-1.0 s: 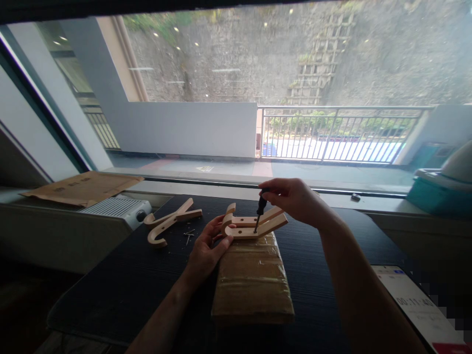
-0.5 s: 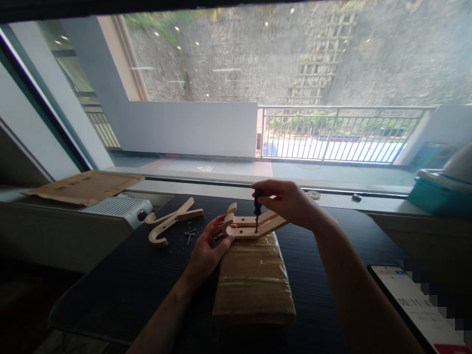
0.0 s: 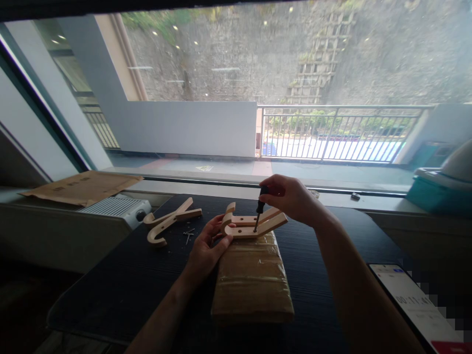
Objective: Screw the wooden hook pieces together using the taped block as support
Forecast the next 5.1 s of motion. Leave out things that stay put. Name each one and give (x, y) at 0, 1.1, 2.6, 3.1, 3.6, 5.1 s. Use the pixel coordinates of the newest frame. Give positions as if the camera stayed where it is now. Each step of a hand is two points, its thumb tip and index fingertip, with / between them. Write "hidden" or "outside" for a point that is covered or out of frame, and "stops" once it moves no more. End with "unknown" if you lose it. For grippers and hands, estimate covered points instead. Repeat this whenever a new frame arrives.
black-handled screwdriver: (260, 208) (257, 208) (258, 210) (242, 256) (243, 264) (243, 259)
wooden hook assembly: (252, 227) (252, 227) (250, 229) (234, 272) (244, 272) (251, 270)
taped cardboard block: (252, 277) (252, 277) (252, 277) (249, 336) outside outside
left hand: (232, 235)/(226, 216) (233, 235)/(226, 216) (232, 240)/(219, 214) (211, 296)/(192, 250) (236, 281)/(233, 297) (238, 280)/(234, 298)
right hand: (260, 199)/(259, 189) (257, 197)/(254, 184) (257, 199)/(259, 197) (240, 249)/(245, 248) (250, 260)/(247, 256) (249, 253)/(242, 255)

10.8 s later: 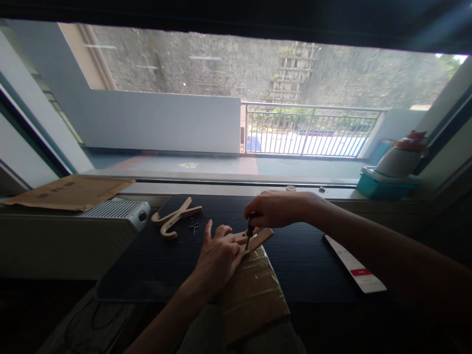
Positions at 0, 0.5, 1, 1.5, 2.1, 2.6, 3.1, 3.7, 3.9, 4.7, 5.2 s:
right hand: (254, 223)/(248, 224) (254, 221)/(249, 226) (259, 225)/(248, 228) (250, 224)/(251, 229) (256, 223)/(248, 229) (250, 225)/(250, 227) (254, 223)/(248, 229) (256, 227)/(246, 231) (254, 226)/(248, 231) (256, 228)/(249, 234) (252, 228)/(251, 230)

